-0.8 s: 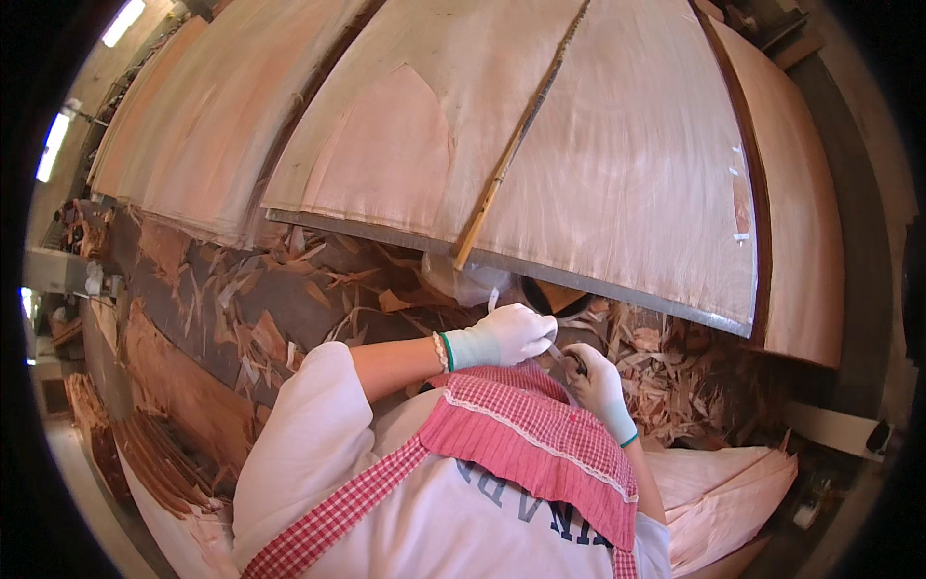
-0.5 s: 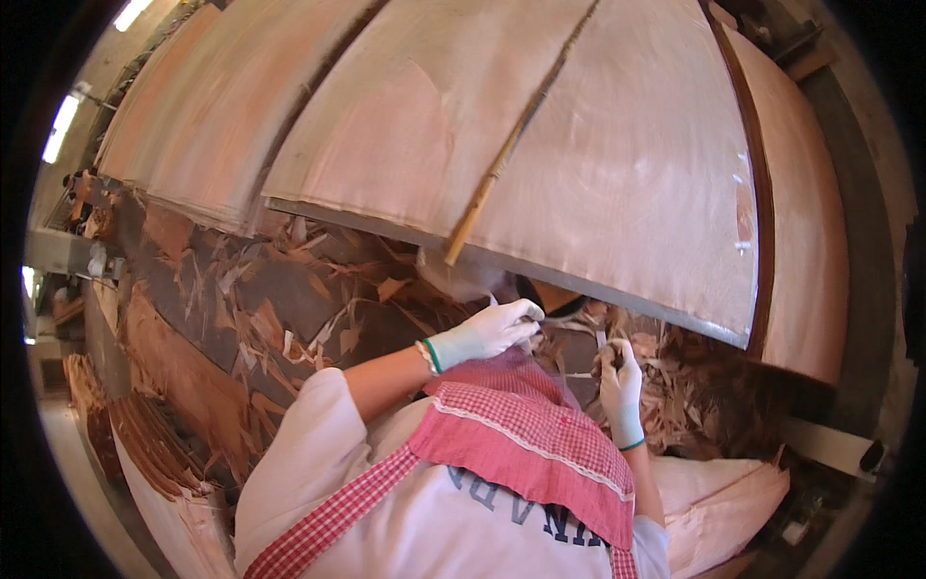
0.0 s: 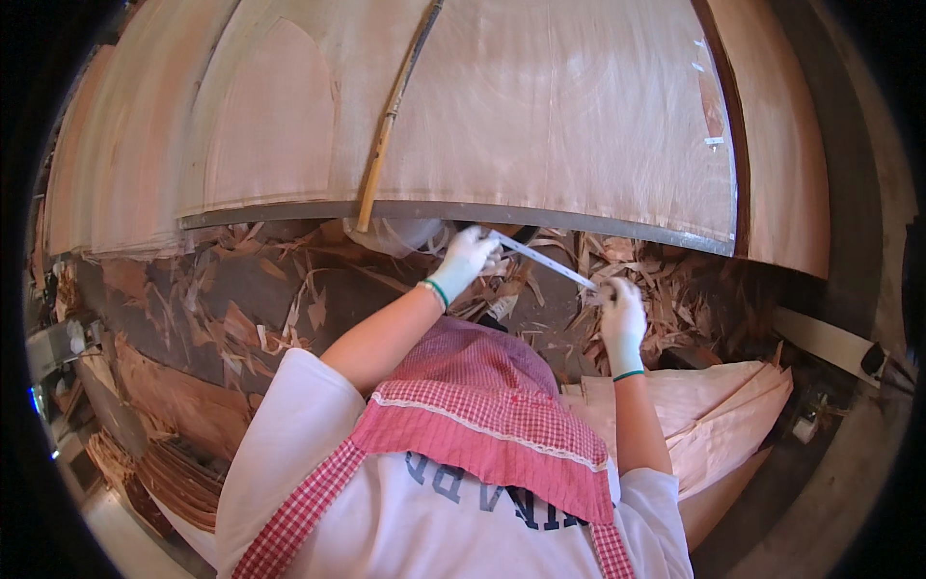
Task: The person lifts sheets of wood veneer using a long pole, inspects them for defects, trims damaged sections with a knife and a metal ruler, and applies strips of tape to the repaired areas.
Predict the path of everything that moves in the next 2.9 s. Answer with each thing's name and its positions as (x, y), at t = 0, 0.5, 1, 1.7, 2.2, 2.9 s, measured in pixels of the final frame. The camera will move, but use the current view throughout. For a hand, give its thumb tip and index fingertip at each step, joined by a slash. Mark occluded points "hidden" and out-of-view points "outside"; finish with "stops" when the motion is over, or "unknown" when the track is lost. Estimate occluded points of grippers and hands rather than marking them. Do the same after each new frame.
white tape strip: (543, 259) (470, 258) (370, 259) (460, 178) (416, 127) (380, 37)
small dark-handled knife: (603, 292) (532, 242) (389, 268) (417, 88) (391, 76) outside
left hand: (496, 238)/(497, 239) (479, 225)/(475, 229) (364, 272)/(362, 266) (334, 100)/(333, 100) (355, 112)/(359, 91) (289, 42)/(272, 30)
right hand: (605, 291)/(610, 281) (517, 237)/(521, 230) (384, 268)/(373, 246) (410, 90)/(421, 96) (374, 87)/(393, 88) (317, 6)/(326, 7)

